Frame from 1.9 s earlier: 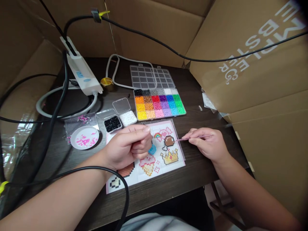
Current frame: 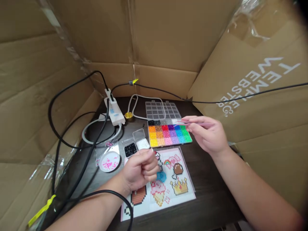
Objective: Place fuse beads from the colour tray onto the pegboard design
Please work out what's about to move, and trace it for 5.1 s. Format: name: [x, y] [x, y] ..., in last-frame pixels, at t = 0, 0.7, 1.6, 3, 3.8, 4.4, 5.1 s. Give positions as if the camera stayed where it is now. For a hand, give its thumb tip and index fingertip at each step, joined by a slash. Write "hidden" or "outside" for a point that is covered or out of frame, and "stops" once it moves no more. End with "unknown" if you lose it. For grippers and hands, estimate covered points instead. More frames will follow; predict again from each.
pink tweezers: [194, 123] [168, 130] [168, 130] [200, 160] [202, 167] [202, 159] [172, 130]
left hand: [154, 152]/[143, 166] [152, 149]/[142, 165] [152, 149]/[143, 164] [154, 152]/[142, 163] [154, 151]/[141, 162] [154, 152]/[142, 162] [146, 149]/[136, 163]
right hand: [189, 125]/[188, 123] [164, 130]/[161, 128] [164, 129]/[162, 128] [196, 160]/[196, 162] [195, 166]/[195, 170] [197, 160]/[196, 159] [166, 129]/[165, 128]

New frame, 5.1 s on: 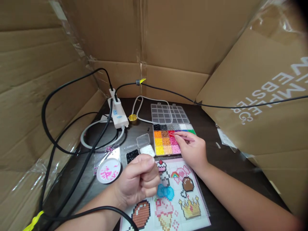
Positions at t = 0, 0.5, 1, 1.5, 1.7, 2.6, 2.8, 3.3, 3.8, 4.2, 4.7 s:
pink tweezers: [181, 136] [181, 136] [181, 137] [184, 135] [202, 135] [221, 184] [222, 186] [221, 186] [221, 186] [219, 173] [208, 154]
left hand: [153, 161]/[140, 175] [153, 160]/[141, 175] [154, 160]/[141, 176] [154, 160]/[142, 175] [156, 161]/[142, 174] [161, 162]/[145, 173] [162, 162]/[145, 173] [162, 161]/[146, 173] [163, 162]/[146, 173] [162, 163]/[145, 174] [159, 185]/[141, 180]
right hand: [175, 135]/[173, 134] [176, 135]/[174, 136] [175, 135]/[174, 136] [179, 133]/[177, 133] [191, 133]/[189, 132] [214, 183]/[212, 186] [213, 183]/[212, 189] [212, 184]/[211, 189] [212, 184]/[212, 188] [217, 173]/[217, 171] [206, 154]/[203, 153]

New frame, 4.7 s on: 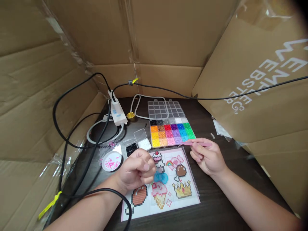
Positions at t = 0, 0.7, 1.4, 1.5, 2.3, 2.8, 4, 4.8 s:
pink tweezers: [196, 144] [174, 129] [172, 130] [172, 129] [172, 130] [171, 130] [172, 130] [201, 155]
left hand: [149, 169]/[137, 167] [151, 145]/[143, 163] [153, 146]/[144, 163] [152, 145]/[144, 163] [153, 148]/[144, 164] stops
right hand: [193, 144]/[192, 143] [169, 128]/[166, 127] [167, 129]/[165, 129] [168, 128]/[165, 128] [167, 129]/[165, 129] [166, 129]/[164, 130] [167, 129]/[165, 130] [196, 155]/[194, 153]

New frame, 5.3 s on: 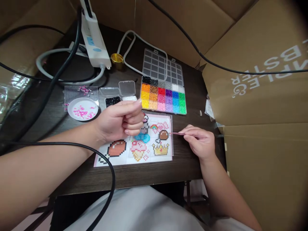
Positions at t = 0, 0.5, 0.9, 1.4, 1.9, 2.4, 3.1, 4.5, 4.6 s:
pink tweezers: [190, 135] [189, 134] [188, 134] [188, 135] [188, 135] [188, 135] [171, 91] [166, 95] [166, 95]
left hand: [146, 103]/[125, 117] [146, 105]/[126, 117] [147, 105]/[125, 116] [147, 105]/[125, 115] [147, 107]/[126, 118] [148, 109]/[126, 119] [139, 108]/[121, 122] [138, 104]/[120, 119] [138, 104]/[120, 119]
right hand: [184, 135]/[183, 135] [181, 135]/[180, 134] [181, 135]/[180, 135] [180, 135]/[179, 135] [180, 135]/[179, 134] [180, 135]/[179, 134] [164, 88]/[163, 87] [161, 92]/[159, 92] [161, 92]/[158, 93]

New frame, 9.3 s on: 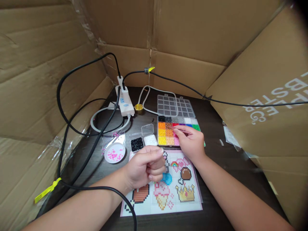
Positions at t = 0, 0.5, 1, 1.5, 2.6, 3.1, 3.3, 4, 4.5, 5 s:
pink tweezers: [181, 131] [181, 131] [195, 130] [217, 176] [183, 133] [182, 132] [182, 132] [209, 144] [218, 180] [217, 182]
left hand: [164, 151]/[149, 163] [164, 152]/[149, 163] [165, 152]/[150, 163] [168, 154]/[151, 161] [164, 150]/[150, 162] [165, 151]/[151, 163] [165, 151]/[150, 163] [166, 152]/[150, 162] [169, 155]/[150, 163] [170, 155]/[151, 163]
right hand: [175, 129]/[173, 128] [175, 129]/[173, 129] [186, 127]/[185, 125] [211, 175]/[210, 173] [175, 132]/[174, 131] [175, 131]/[175, 130] [175, 131]/[175, 131] [202, 143]/[200, 141] [209, 177]/[207, 175] [208, 179]/[206, 177]

